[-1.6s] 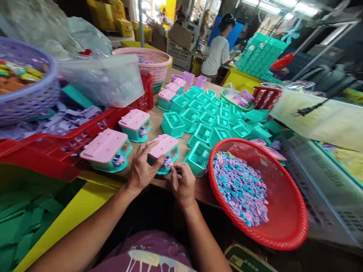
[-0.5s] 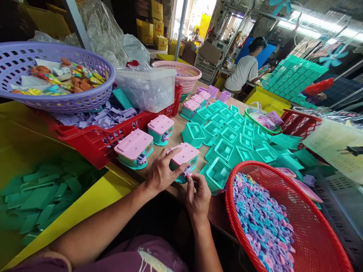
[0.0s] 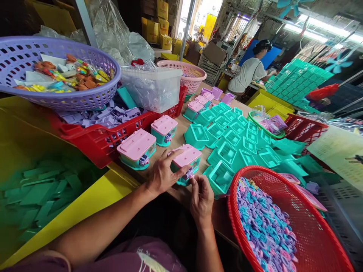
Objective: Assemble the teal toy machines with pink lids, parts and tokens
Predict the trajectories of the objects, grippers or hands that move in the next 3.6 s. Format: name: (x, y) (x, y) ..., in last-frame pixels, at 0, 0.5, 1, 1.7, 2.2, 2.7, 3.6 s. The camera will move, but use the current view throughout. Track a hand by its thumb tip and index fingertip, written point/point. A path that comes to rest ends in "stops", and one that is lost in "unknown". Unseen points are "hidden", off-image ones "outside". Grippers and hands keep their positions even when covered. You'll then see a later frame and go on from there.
teal toy machine with pink lid: (187, 162) (187, 163) (185, 162) (183, 160) (183, 160) (203, 101) (182, 117)
left hand: (189, 166)/(185, 150) (189, 167)/(187, 150) (186, 163)/(185, 149) (189, 174)/(185, 149) (185, 172)/(184, 153) (202, 115)/(202, 93) (190, 124)/(188, 106)
right hand: (194, 181)/(191, 183) (193, 182)/(190, 184) (191, 179)/(188, 182) (188, 178)/(185, 180) (187, 179)/(182, 175) (199, 121)/(201, 117) unknown

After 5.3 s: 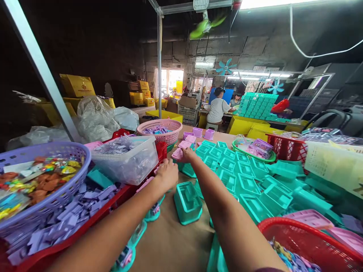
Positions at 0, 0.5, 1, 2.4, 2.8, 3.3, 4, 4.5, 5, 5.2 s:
teal toy machine with pink lid: (180, 156) (185, 148) (232, 160) (323, 266) outside (326, 271) outside outside outside outside
left hand: (175, 172)/(177, 166) (186, 148)/(182, 146) (244, 185)/(222, 142) (320, 263)/(267, 211) (325, 261)/(269, 213) (328, 265)/(268, 213) outside/(278, 223) outside/(278, 223) outside/(279, 223) outside/(288, 228)

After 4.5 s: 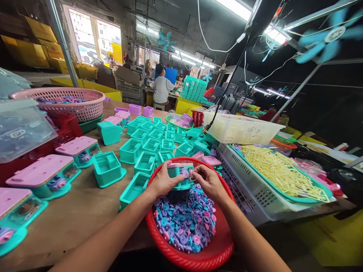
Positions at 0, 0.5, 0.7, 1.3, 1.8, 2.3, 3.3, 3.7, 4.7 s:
teal toy machine with pink lid: (181, 175) (181, 176) (181, 176) (182, 176) (182, 176) (182, 177) (185, 178) (145, 145) (92, 111)
teal plastic toy shell: (111, 133) (111, 133) (111, 133) (111, 133) (111, 133) (111, 133) (111, 133) (111, 133) (141, 117)
left hand: (185, 175)/(172, 161) (185, 176)/(172, 161) (185, 177)/(175, 161) (186, 177)/(176, 163) (186, 177)/(176, 163) (186, 179)/(179, 164) (192, 185)/(180, 166) (151, 157)/(136, 130) (108, 116)/(85, 106)
right hand: (191, 173)/(192, 177) (190, 175)/(191, 179) (190, 176)/(192, 179) (192, 176)/(194, 181) (192, 175)/(194, 180) (191, 176)/(193, 182) (189, 182)/(191, 187) (158, 148)/(160, 152) (139, 111)/(144, 113)

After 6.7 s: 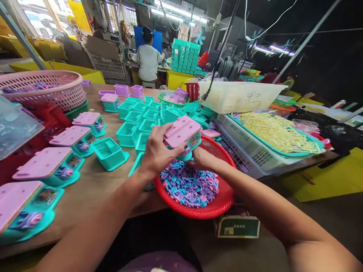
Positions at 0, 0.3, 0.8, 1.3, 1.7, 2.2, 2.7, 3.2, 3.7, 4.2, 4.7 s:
teal toy machine with pink lid: (184, 138) (192, 151) (192, 151) (192, 151) (192, 151) (192, 151) (195, 150) (198, 153) (197, 155) (198, 156) (198, 158)
left hand: (184, 144)/(176, 124) (185, 149)/(184, 139) (189, 191)/(194, 192) (188, 187)/(192, 184) (208, 171)/(202, 171) (209, 171)/(204, 169) (195, 155)/(189, 139) (197, 151)/(190, 144) (198, 151)/(187, 143) (201, 153)/(191, 145) (201, 154)/(192, 147)
right hand: (186, 160)/(183, 156) (209, 175)/(207, 173) (206, 185)/(201, 184) (199, 195)/(196, 194) (206, 172)/(205, 171) (207, 171)/(206, 171) (208, 160)/(209, 164) (214, 157)/(214, 163) (212, 157)/(211, 161) stops

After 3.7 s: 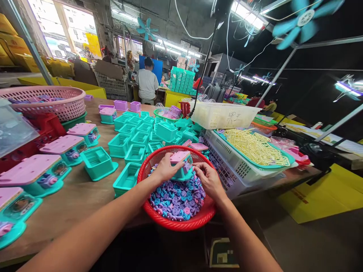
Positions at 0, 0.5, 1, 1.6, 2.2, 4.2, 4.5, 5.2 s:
teal toy machine with pink lid: (182, 165) (183, 167) (183, 169) (182, 169) (182, 172) (88, 122) (82, 122) (84, 120)
left hand: (183, 162)/(175, 155) (185, 164)/(178, 156) (185, 165)/(179, 158) (184, 166)/(177, 159) (190, 175)/(179, 160) (96, 123)/(92, 121) (91, 123)/(93, 121) (92, 123)/(92, 122)
right hand: (195, 167)/(195, 171) (194, 167)/(194, 172) (194, 168)/(193, 172) (192, 169)/(192, 174) (190, 173)/(190, 175) unknown

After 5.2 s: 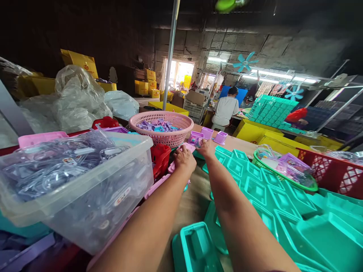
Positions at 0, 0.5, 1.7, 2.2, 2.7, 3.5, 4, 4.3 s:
teal toy machine with pink lid: (201, 147) (238, 146) hidden hidden hidden hidden hidden hidden
left hand: (189, 156)/(187, 152) (243, 167)/(215, 135) unknown
right hand: (197, 147)/(202, 142) (230, 138)/(239, 131) unknown

